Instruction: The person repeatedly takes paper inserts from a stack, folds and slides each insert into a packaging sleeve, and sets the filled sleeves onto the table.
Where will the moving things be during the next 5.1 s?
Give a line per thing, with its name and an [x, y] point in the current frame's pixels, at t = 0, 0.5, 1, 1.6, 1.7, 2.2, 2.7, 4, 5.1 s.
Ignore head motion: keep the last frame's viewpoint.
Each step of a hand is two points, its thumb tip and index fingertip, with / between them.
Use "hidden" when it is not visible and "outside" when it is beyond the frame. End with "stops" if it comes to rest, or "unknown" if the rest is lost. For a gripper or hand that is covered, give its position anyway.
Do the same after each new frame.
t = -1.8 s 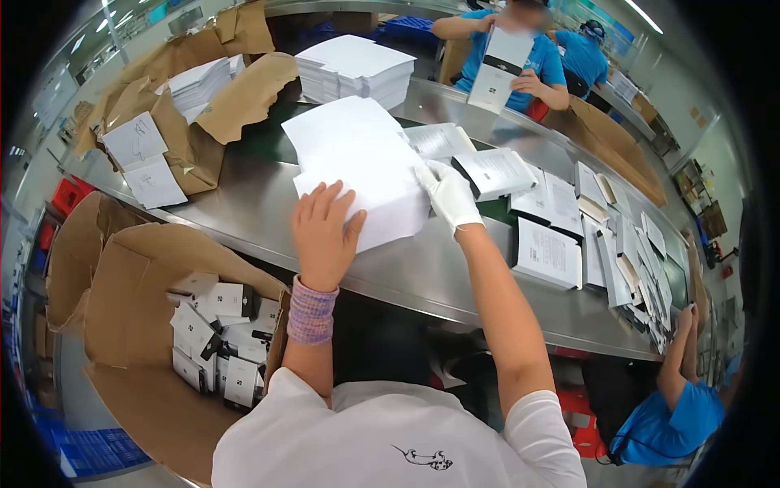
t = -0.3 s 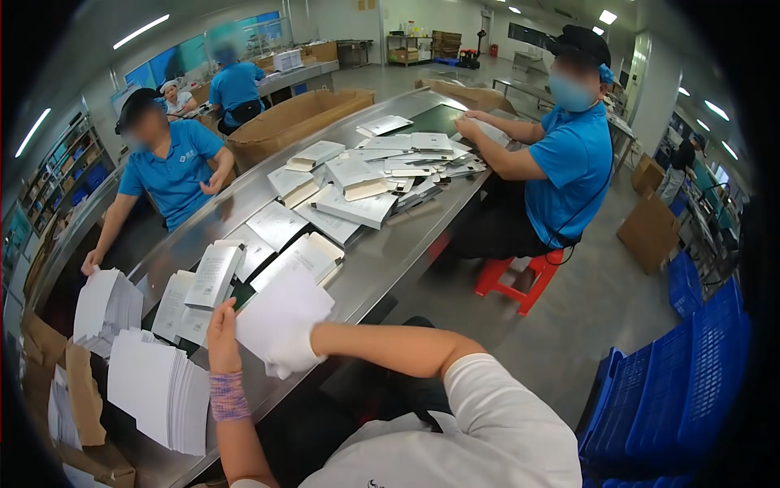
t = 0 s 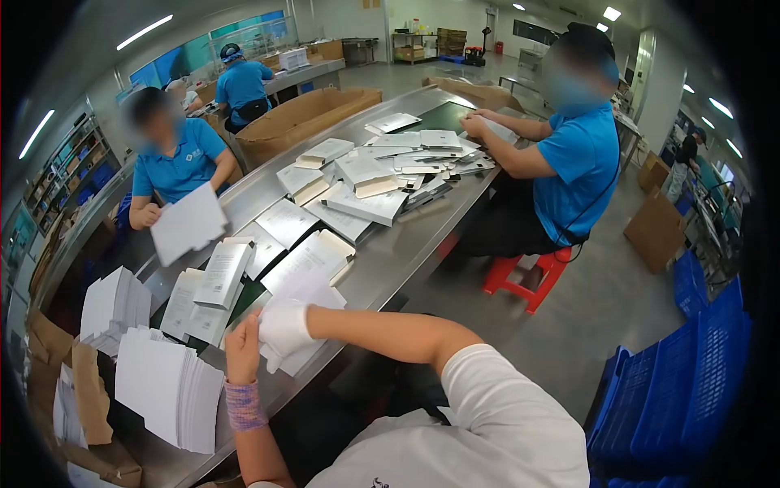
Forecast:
white paper insert: [302, 311] [326, 312] [324, 322] [282, 318] [267, 319] [389, 251] [380, 252] [251, 276] hidden
silver packaging sleeve: [311, 260] [311, 260] [311, 260] [311, 260] [311, 260] [311, 260] [321, 282] [298, 334] [148, 445]
left hand: [252, 318]/[262, 315] [289, 327]/[287, 314] [297, 328]/[295, 315] [239, 328]/[246, 323] [246, 334]/[255, 330] [300, 292]/[284, 276] [318, 297]/[290, 271] [279, 338]/[268, 320] [183, 456]/[154, 415]
right hand: [276, 366]/[279, 346] [295, 337]/[302, 301] [322, 297]/[349, 258] [348, 278]/[336, 272] [324, 301]/[315, 287] [394, 264]/[373, 260] [384, 265]/[364, 259] [269, 273]/[275, 233] [328, 290]/[321, 282]

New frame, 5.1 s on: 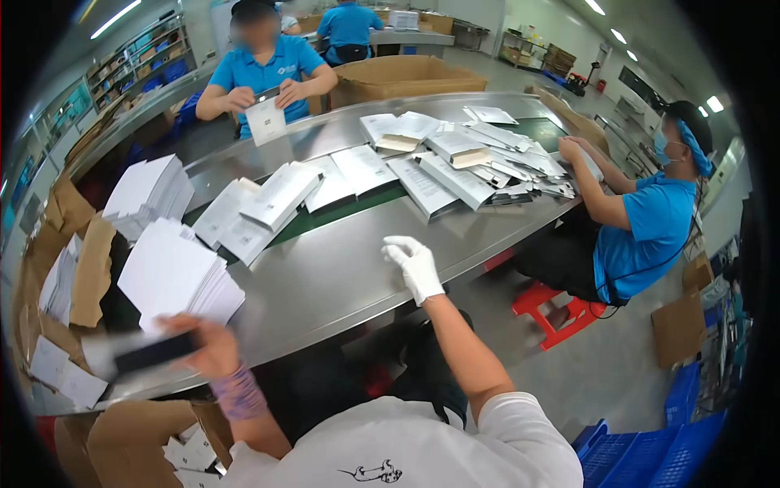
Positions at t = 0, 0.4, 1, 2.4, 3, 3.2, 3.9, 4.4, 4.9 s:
white paper insert: [166, 271] [166, 271] [164, 275] [350, 252] [345, 279] [354, 262] [380, 267] [379, 270] [369, 285]
left hand: [175, 374]/[159, 320] [199, 284]/[184, 265] [189, 304]/[178, 286] [312, 287]/[325, 286] [292, 243]/[299, 241] [308, 245]/[314, 239] [353, 278]/[354, 254] [349, 272]/[353, 255] [340, 291]/[352, 289]
right hand: [390, 250]/[386, 240] [380, 261]/[377, 255] [377, 267]/[375, 261] [396, 301]/[412, 272] [346, 344]/[339, 341] [328, 312]/[327, 307] [389, 248]/[428, 219] [391, 246]/[420, 221] [376, 279]/[353, 249]

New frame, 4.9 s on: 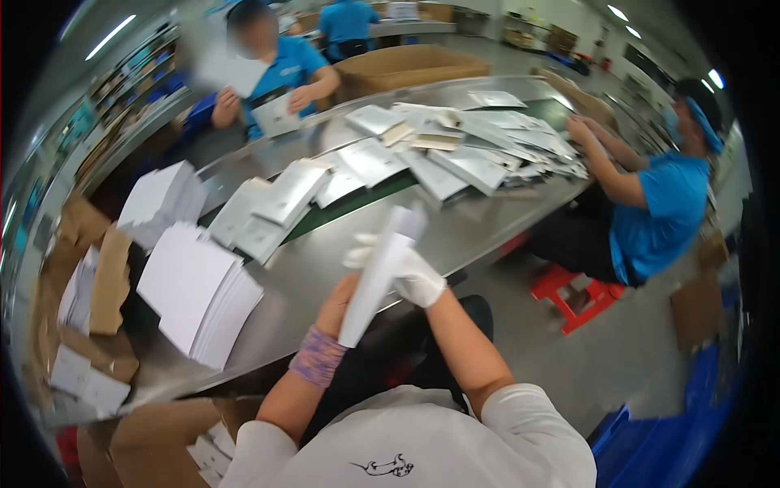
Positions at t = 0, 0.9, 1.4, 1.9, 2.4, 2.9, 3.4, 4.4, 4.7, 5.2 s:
white paper insert: [381, 274] [418, 223] [429, 179] [389, 196] [306, 219] [345, 251] hidden hidden hidden hidden
silver packaging sleeve: [290, 192] [306, 181] [374, 263] [366, 267] [367, 274] [355, 274] [86, 414] hidden hidden hidden
white paper insert: [186, 281] [186, 281] [186, 281] [186, 281] [186, 281] [186, 281] [186, 281] [293, 248] [352, 239] [366, 241]
left hand: [355, 282]/[366, 280] [308, 193]/[280, 173] [356, 280]/[352, 260] [351, 288]/[350, 271] [347, 287]/[345, 271] [351, 292]/[344, 277] [165, 359]/[141, 320] [275, 328]/[268, 317] [297, 304]/[297, 279] [325, 290]/[339, 274]
right hand: [388, 267]/[365, 239] [437, 224]/[421, 218] [442, 194]/[433, 173] [394, 223]/[408, 187] [339, 168]/[324, 137] [363, 257]/[353, 255] [348, 277]/[346, 262] [322, 227]/[297, 238] [401, 280]/[382, 269] [408, 289]/[398, 270]

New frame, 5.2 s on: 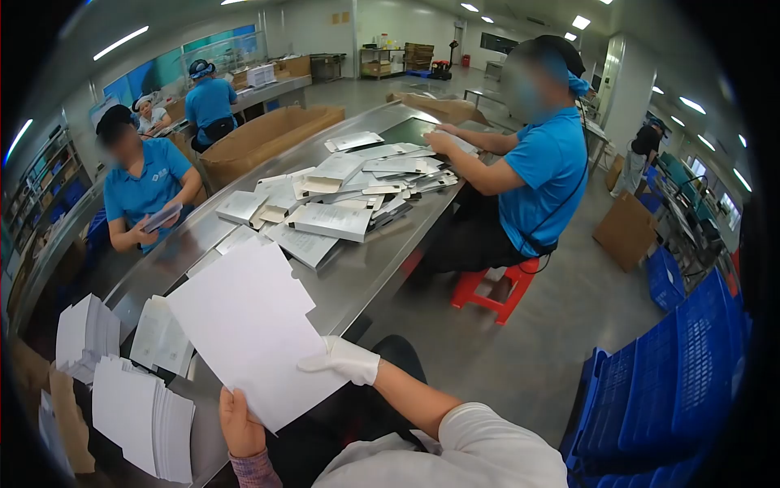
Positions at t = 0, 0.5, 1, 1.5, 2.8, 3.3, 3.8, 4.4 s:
white paper insert: [256, 332] [258, 332] [258, 326] [279, 336] [298, 291] [297, 287] [298, 282] [250, 281]
silver packaging sleeve: [174, 342] [174, 342] [174, 342] [174, 342] [174, 342] [196, 340] [213, 343] [252, 365]
left hand: [232, 389]/[239, 371] [229, 370]/[241, 358] [209, 335]/[217, 328] [233, 355]/[235, 346] [221, 319]/[211, 315] [198, 326]/[171, 317] [189, 317]/[184, 315] [258, 365]/[250, 339]
right hand: [298, 366]/[288, 350] [275, 395]/[246, 391] [252, 390]/[250, 382] [244, 365]/[244, 340] [307, 302]/[293, 298] [308, 295]/[294, 293] [308, 293]/[298, 288] [259, 314]/[267, 271]

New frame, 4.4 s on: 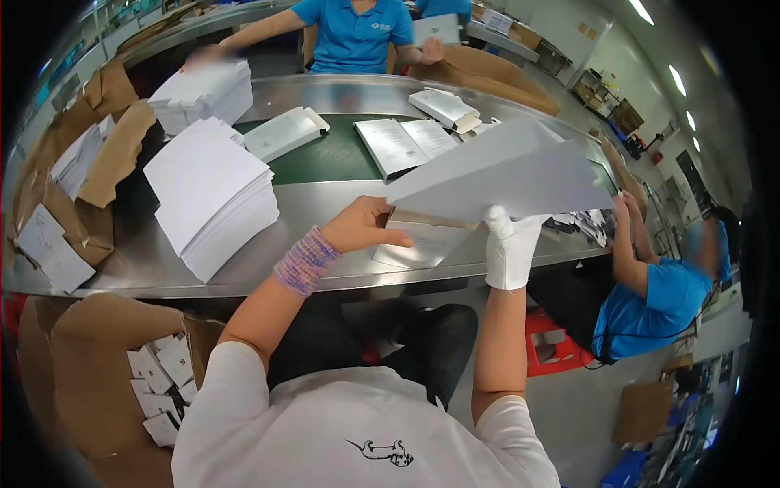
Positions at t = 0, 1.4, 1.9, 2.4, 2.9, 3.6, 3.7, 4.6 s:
silver packaging sleeve: [420, 239] [417, 236] [74, 323] [139, 336] stops
white paper insert: [204, 177] [204, 177] [204, 177] [198, 164] [203, 172] [201, 167] [205, 176] [190, 165]
left hand: [406, 242]/[414, 214] [398, 259]/[391, 236] [206, 238]/[176, 190] [197, 221]/[188, 215] [208, 228]/[196, 220] [199, 231]/[185, 213] [206, 234]/[193, 218] [179, 212]/[178, 209]
right hand: [491, 208]/[504, 181] [432, 235]/[426, 228] [385, 238]/[385, 230] [382, 245]/[383, 239] [384, 245]/[384, 241] unknown

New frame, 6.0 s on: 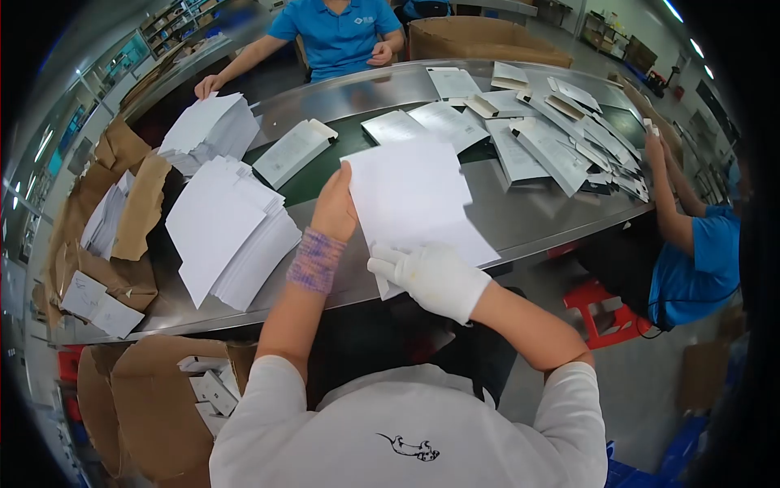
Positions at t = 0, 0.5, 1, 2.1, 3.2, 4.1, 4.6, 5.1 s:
white paper insert: [414, 210] [444, 227] [519, 233] [575, 125] [435, 140] hidden hidden hidden
silver packaging sleeve: [517, 154] [517, 154] [517, 154] [455, 192] [435, 240] [396, 219] [194, 365] [194, 365]
white paper insert: [214, 229] [214, 229] [214, 229] [214, 229] [214, 229] [214, 229] [213, 218] [324, 172]
left hand: [355, 166]/[374, 164] [409, 223]/[414, 208] [476, 208]/[483, 206] [452, 200]/[449, 184] [411, 252]/[416, 229] [379, 260]/[376, 233] [216, 264]/[204, 250] [292, 261]/[290, 256]
right hand: [404, 272]/[389, 263] [412, 236]/[427, 207] [546, 215]/[522, 185] [592, 153]/[569, 132] [438, 189]/[456, 159] [424, 228]/[419, 202] [409, 255]/[410, 247] [421, 221]/[393, 217]

